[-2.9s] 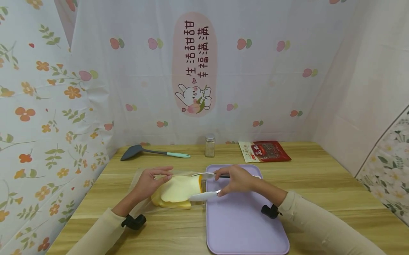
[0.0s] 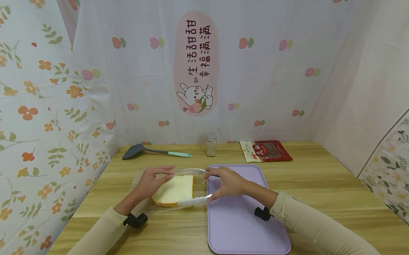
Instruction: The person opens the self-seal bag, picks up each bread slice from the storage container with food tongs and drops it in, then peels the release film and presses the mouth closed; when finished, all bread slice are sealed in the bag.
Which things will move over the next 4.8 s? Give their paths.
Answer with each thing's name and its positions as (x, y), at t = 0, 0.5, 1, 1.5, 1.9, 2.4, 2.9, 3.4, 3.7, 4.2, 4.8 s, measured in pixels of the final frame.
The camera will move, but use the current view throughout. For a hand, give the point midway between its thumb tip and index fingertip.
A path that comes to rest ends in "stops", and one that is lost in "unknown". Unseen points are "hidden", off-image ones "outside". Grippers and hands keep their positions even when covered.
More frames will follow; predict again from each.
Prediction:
white-tipped metal food tongs: (216, 186) (216, 186) (218, 188) (221, 191) (223, 194) (227, 195) (239, 195) (254, 190) (266, 189) (281, 188) (298, 185)
right hand: (209, 191) (209, 191) (210, 195) (213, 197) (215, 200) (217, 201) (227, 199) (243, 193) (255, 191) (270, 189) (287, 184)

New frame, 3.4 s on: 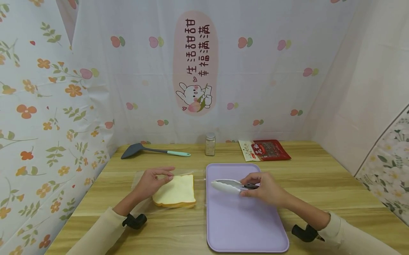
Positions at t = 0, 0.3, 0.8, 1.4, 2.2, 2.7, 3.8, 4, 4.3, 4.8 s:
white-tipped metal food tongs: (253, 188) (265, 187) (280, 186) (296, 184) (308, 183) (309, 185) stops
right hand: (242, 191) (254, 190) (269, 188) (286, 183) (299, 183) (300, 184) (305, 185) (306, 185) (306, 179) (274, 179)

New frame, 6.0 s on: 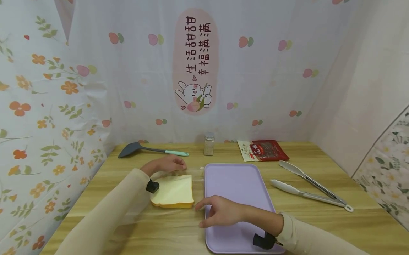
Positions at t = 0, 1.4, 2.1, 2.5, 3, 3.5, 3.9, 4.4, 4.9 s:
left hand: (187, 169) (189, 172) (195, 173) (195, 173) stops
right hand: (199, 220) (198, 218) (203, 179) (200, 175) stops

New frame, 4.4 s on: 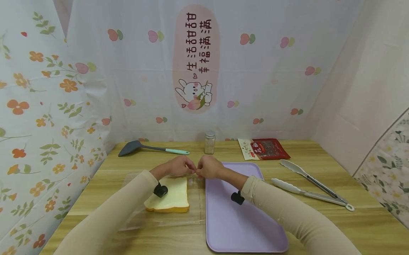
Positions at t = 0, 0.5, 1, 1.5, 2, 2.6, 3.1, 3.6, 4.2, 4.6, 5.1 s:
right hand: (200, 175) (200, 175) (202, 173) (204, 173) (205, 174) (204, 176) (204, 175) (203, 174) (204, 175) (205, 181) (206, 189)

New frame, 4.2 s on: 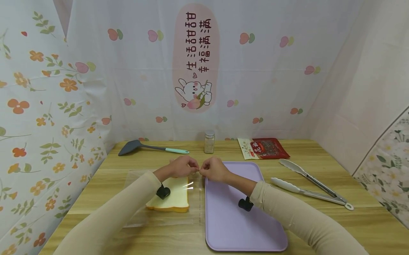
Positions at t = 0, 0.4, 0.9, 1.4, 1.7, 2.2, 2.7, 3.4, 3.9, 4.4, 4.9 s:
thin clear release film strip: hidden hidden (201, 184) (202, 189) (202, 189) (203, 185) (203, 191) (207, 200) (217, 207) (228, 217) (273, 236)
right hand: (204, 174) (205, 180) (206, 188) (209, 194) (208, 194) (211, 187) (211, 193) (219, 204) (234, 209) (252, 219) (288, 215)

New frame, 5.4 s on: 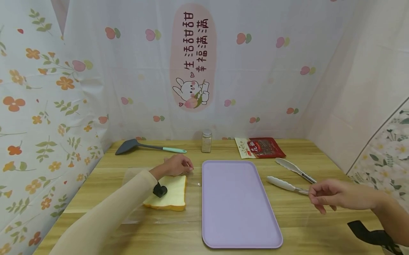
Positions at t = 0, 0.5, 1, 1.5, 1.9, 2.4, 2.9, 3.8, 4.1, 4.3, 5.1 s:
clear self-seal bag: (161, 196) (161, 196) (161, 196) (161, 196) (160, 196) (161, 195) (160, 195) (162, 198) (168, 199) (173, 197) (205, 173)
bread slice: (166, 192) (166, 192) (166, 192) (166, 192) (166, 192) (166, 192) (166, 192) (167, 193) (174, 191) (179, 189) (207, 172)
thin clear release film strip: (307, 220) (284, 208) (279, 204) stops
left hand: (194, 170) (194, 170) (193, 171) (189, 171) (187, 174) (188, 174) (189, 173) (182, 168) (177, 163) (175, 161) (180, 139)
right hand: (319, 203) (294, 188) (278, 176) (256, 181) (236, 189) (213, 200) (190, 228) (194, 214) (206, 202) (211, 194) (241, 152)

